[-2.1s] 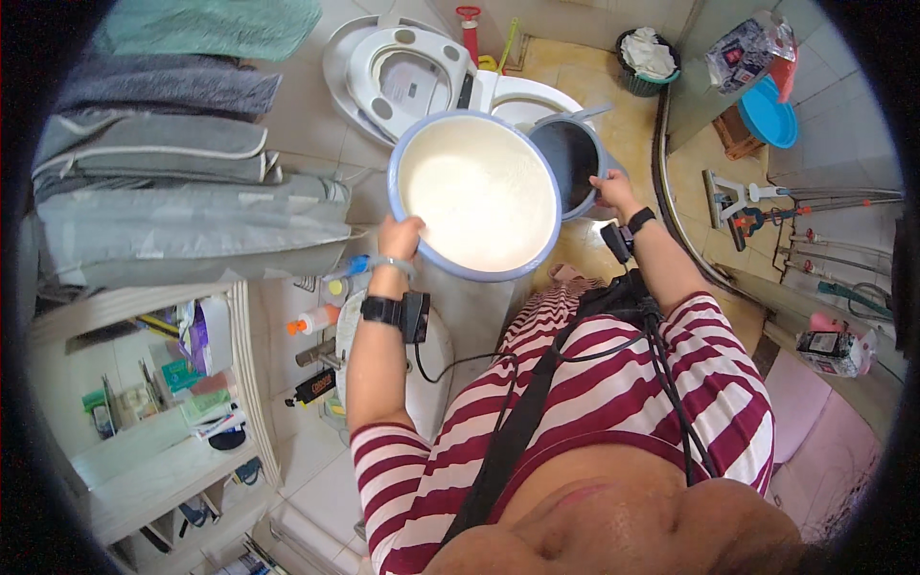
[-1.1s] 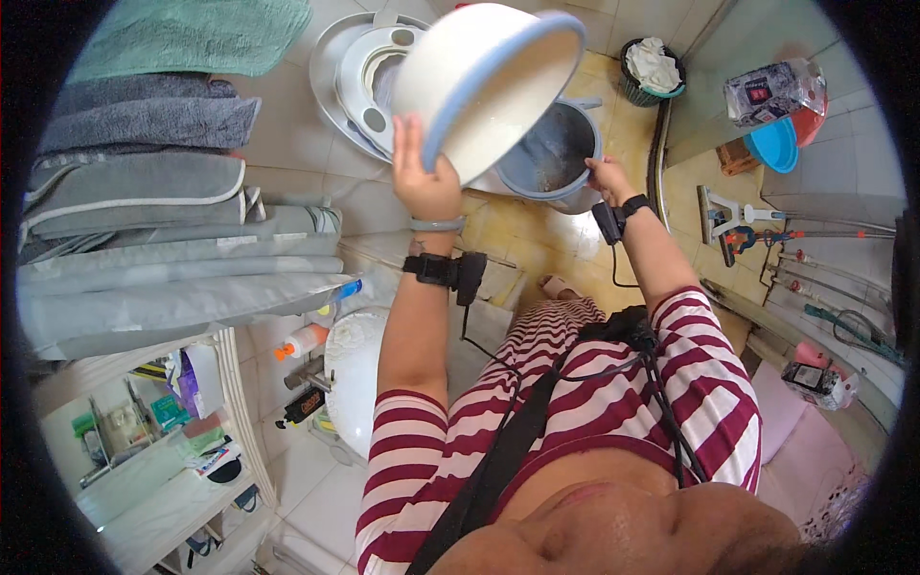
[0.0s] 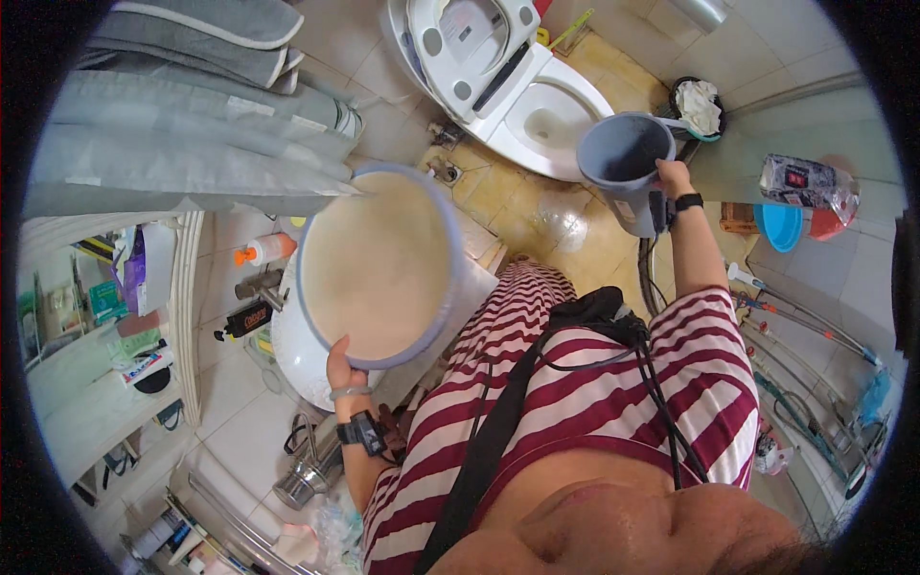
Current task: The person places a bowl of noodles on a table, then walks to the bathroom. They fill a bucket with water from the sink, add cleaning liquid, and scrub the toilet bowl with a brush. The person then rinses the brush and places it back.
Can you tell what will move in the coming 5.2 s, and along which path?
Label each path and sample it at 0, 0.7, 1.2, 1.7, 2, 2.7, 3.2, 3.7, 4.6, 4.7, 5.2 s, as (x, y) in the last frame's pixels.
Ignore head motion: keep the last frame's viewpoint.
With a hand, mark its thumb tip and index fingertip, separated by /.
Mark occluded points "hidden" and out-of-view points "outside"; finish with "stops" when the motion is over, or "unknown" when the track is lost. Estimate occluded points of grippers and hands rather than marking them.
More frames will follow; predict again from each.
cream basin with blue rim: (379, 266) (335, 347) stops
gray plastic bucket: (627, 165) (618, 153) (622, 151) (617, 160) (617, 175) (602, 247) (565, 256) (553, 261) (546, 273) stops
blue spray bottle with white trigger: hidden hidden hidden hidden hidden hidden hidden (446, 376) (453, 375) (463, 386) (516, 369)
left hand: (345, 339)/(347, 328) (332, 402)/(342, 392) (342, 399)/(363, 397) (349, 394)/(369, 393) (350, 394)/(371, 396) (388, 424)/(392, 416) (473, 433)/(467, 429) (508, 426)/(499, 425) (466, 371)/(460, 376) (473, 380)/(461, 388) (518, 377)/(507, 361)
right hand: (656, 162)/(655, 166) (585, 123)/(593, 130) (583, 120)/(593, 126) (606, 144)/(615, 150) (640, 196)/(648, 200) (636, 269)/(635, 267) (593, 269)/(594, 269) (579, 273)/(580, 274) (556, 294)/(562, 284) (538, 322)/(539, 308) (520, 367)/(507, 349)

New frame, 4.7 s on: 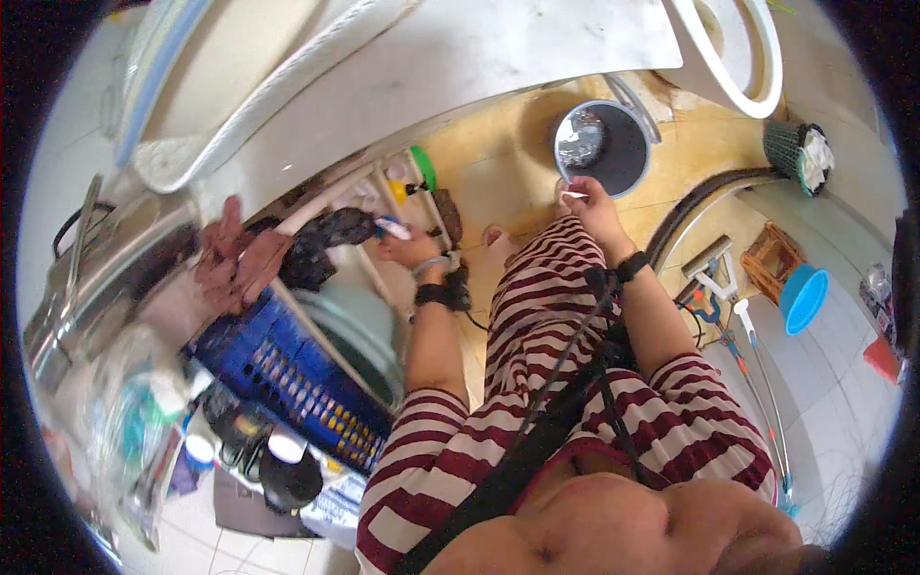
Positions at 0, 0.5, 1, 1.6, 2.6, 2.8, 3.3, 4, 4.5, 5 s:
blue spray bottle with white trigger: (394, 230) (560, 254) (642, 213) (626, 202) (633, 182) (645, 191) (499, 205) hidden hidden hidden
left hand: (408, 229)/(385, 233) (540, 268)/(528, 227) (496, 302)/(484, 276) (499, 314)/(485, 288) (502, 326)/(486, 303) (499, 330)/(481, 307) (483, 322)/(465, 301) (446, 349)/(431, 316) (274, 387)/(235, 310) (60, 147)/(91, 93)
right hand: (566, 201)/(574, 184) (533, 251)/(535, 207) (620, 209)/(625, 196) (611, 199)/(614, 187) (620, 172)/(624, 161) (634, 185)/(641, 174) (493, 195)/(512, 175) (518, 180)/(516, 163) (751, 173)/(734, 164) (819, 188)/(806, 172)

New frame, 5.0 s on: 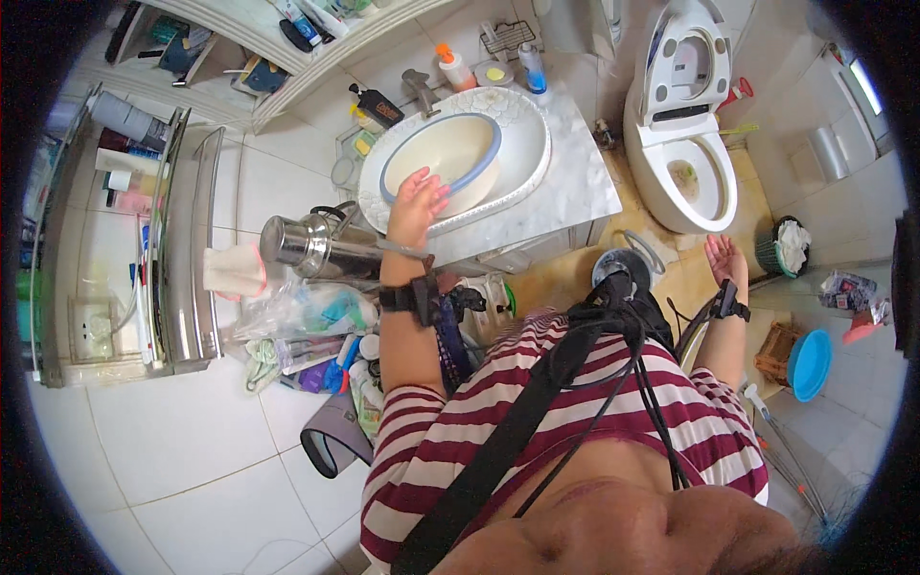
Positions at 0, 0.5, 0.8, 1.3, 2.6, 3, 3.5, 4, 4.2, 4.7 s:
cream basin with blue rim: (443, 162) (443, 162) (443, 162) (443, 162) (443, 162) (428, 182) (450, 167) (455, 139) (441, 140) (598, 168)
left hand: (433, 183)/(429, 173) (420, 89)/(424, 94) (425, 74)/(432, 75) (432, 126)/(437, 128) (435, 144)/(449, 144) (456, 121)/(458, 123) (459, 85)/(429, 68) (472, 101)/(453, 78) (444, 92)/(432, 75) (438, 223)/(424, 192)
right hand: (730, 241)/(721, 238) (704, 160)/(691, 154) (611, 115)/(608, 114) (475, 108)/(473, 110) (450, 137)/(446, 135) (499, 128)/(503, 112) (507, 141)/(508, 147) (526, 133)/(525, 133) (526, 139)/(523, 135) (663, 179)/(656, 170)

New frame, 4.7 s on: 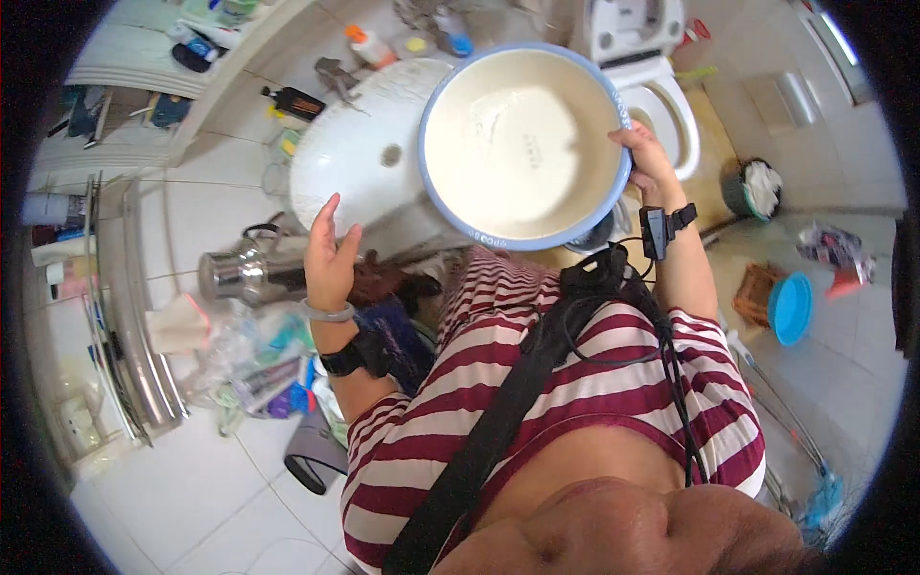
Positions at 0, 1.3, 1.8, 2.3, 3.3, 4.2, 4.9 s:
cream basin with blue rim: (525, 147) (623, 230) (615, 239) (499, 318) (465, 321) (465, 321) hidden
gray plastic bucket: (582, 226) (582, 226) (582, 226) (582, 226) (582, 226) (579, 225) (675, 249)
left hand: (359, 231)/(340, 199) (469, 466)/(451, 449) unknown
right hand: (613, 140)/(603, 130) (625, 230)/(633, 229) (632, 235)/(640, 235) (538, 297)/(536, 297) (598, 255)/(600, 254) (590, 255)/(588, 255) (688, 263)/(681, 265)

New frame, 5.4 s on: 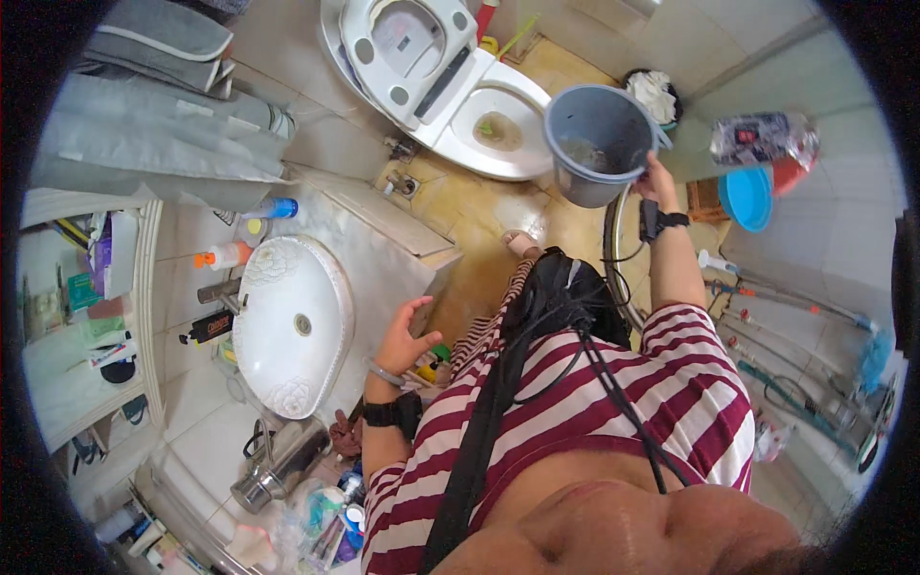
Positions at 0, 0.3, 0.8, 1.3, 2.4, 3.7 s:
gray plastic bucket: (599, 141) (599, 126) (566, 130) (574, 123) (593, 83) (653, 121)
left hand: (442, 338)/(429, 303) (445, 301)/(427, 266) (452, 313)/(428, 286) (448, 319)/(423, 301) (417, 255)/(389, 217) outside
right hand: (647, 153)/(635, 157) (640, 124)/(633, 130) (558, 116)/(563, 117) (517, 124)/(521, 124) (660, 111)/(646, 105) (733, 266)/(714, 240)

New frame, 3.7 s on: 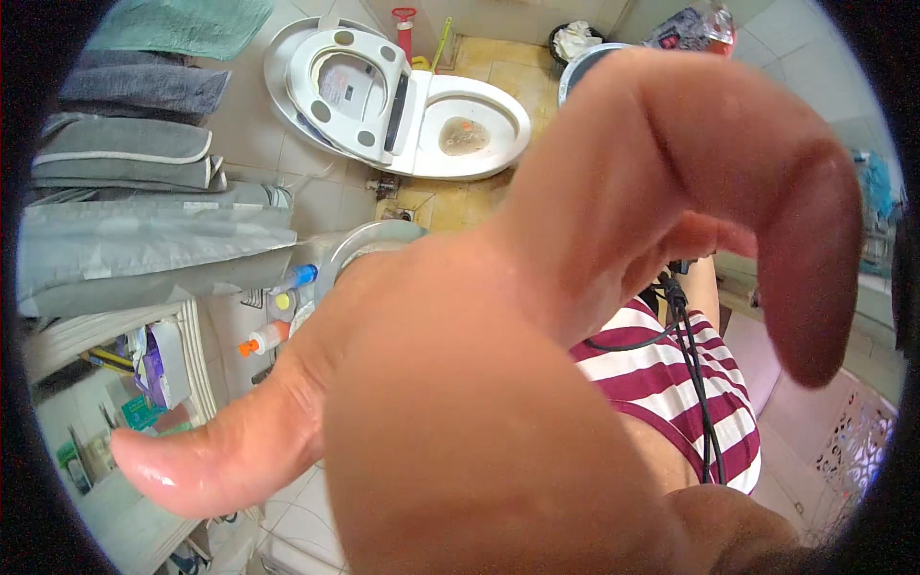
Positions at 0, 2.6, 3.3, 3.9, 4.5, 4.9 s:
gray plastic bucket: (586, 69) (372, 382) (362, 406) (355, 375) (333, 380) (333, 386)
metal faucet lever: hidden (259, 348) (274, 370) stops
left hand: (408, 468)/(565, 481) (257, 352)/(257, 347) (265, 391)/(265, 387) (274, 369)/(270, 370) (277, 371)/(276, 362) (273, 370)/(277, 365)
right hand: (711, 161)/(684, 146) (356, 345)/(361, 348) (328, 363)/(332, 354) (307, 322)/(315, 327) (284, 358)/(284, 351) (281, 376)/(278, 364)

